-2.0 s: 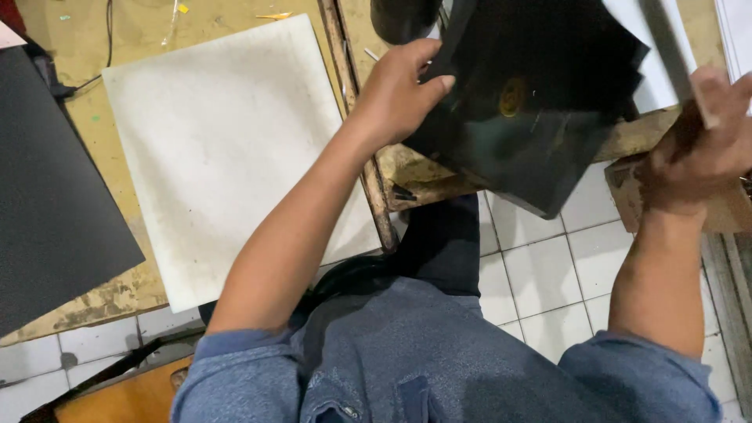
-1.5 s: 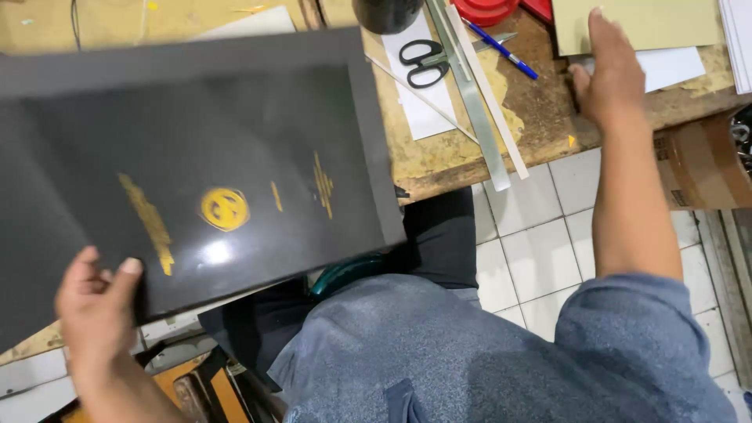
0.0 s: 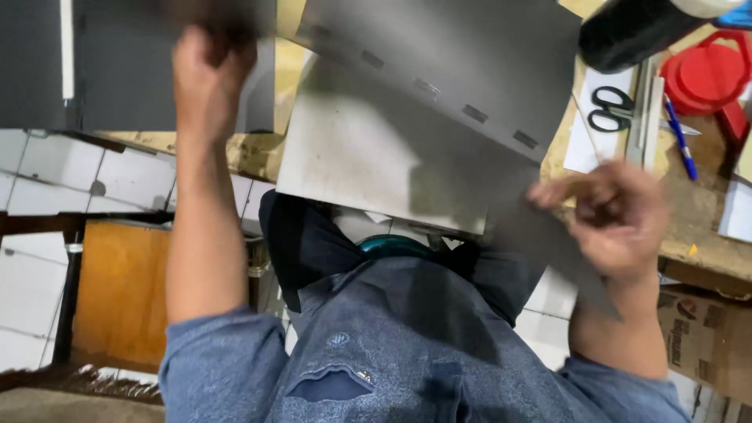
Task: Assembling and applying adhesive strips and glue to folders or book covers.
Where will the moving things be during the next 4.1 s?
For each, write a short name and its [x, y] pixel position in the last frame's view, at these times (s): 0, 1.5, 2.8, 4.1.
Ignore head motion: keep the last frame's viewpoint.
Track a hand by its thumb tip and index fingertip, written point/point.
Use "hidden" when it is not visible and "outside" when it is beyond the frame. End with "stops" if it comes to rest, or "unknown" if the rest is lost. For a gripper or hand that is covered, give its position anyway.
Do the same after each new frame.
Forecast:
black folder cover with gold emblem: [441, 106] [361, 146] [360, 146] [374, 142]
left hand: [249, 48]/[248, 36] [399, 200]/[392, 155] [395, 189]/[382, 157] [390, 193]/[384, 150]
right hand: [568, 207]/[595, 160] [349, 73]/[329, 82] [366, 105]/[343, 91] [391, 112]/[374, 118]

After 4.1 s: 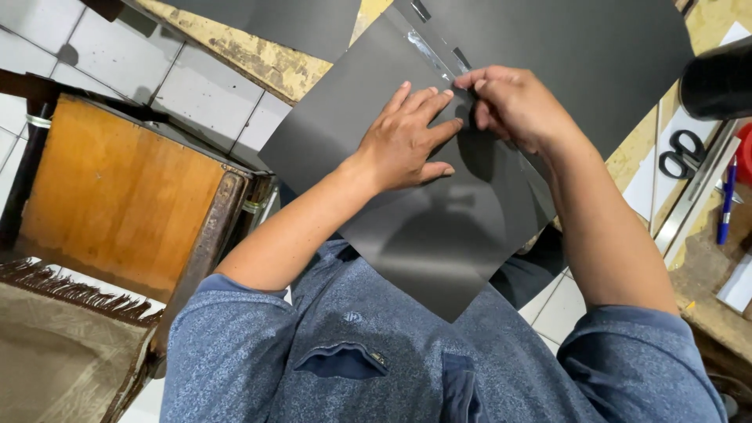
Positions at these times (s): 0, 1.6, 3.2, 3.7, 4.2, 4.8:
black folder cover with gold emblem: [482, 118] [470, 73] stops
long white spine strip: [699, 206] [721, 207] [451, 218] [453, 219] [436, 221] [686, 195]
black glue jar with white rim: [719, 82] [719, 82] [748, 88] [737, 89] stops
left hand: [444, 170]/[457, 123] [446, 145]/[455, 101] [396, 110]/[405, 89] [394, 110]/[404, 92] [373, 115]/[383, 93] [563, 118]/[583, 79]
right hand: [485, 84]/[459, 84] [676, 231]/[702, 219] [750, 92]/outside unknown

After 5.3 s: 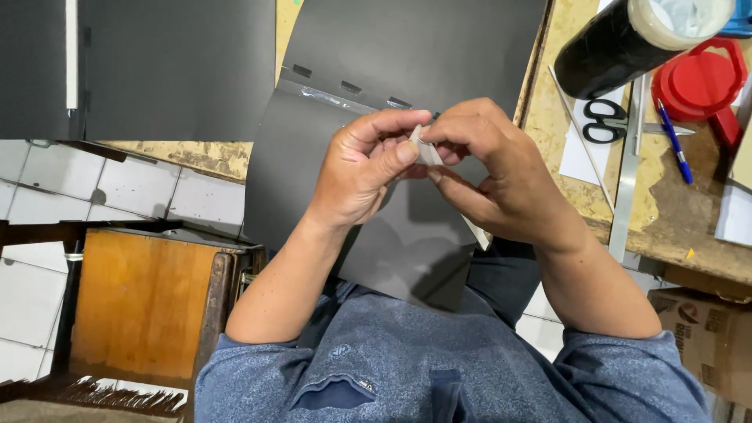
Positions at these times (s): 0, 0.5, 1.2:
long white spine strip: [451, 188] [451, 187] [419, 139]
left hand: [413, 153]/[423, 116] [409, 144]/[417, 109] [368, 103]/[372, 66]
right hand: [432, 171]/[429, 137] [431, 172]/[427, 135] [436, 191]/[430, 154]

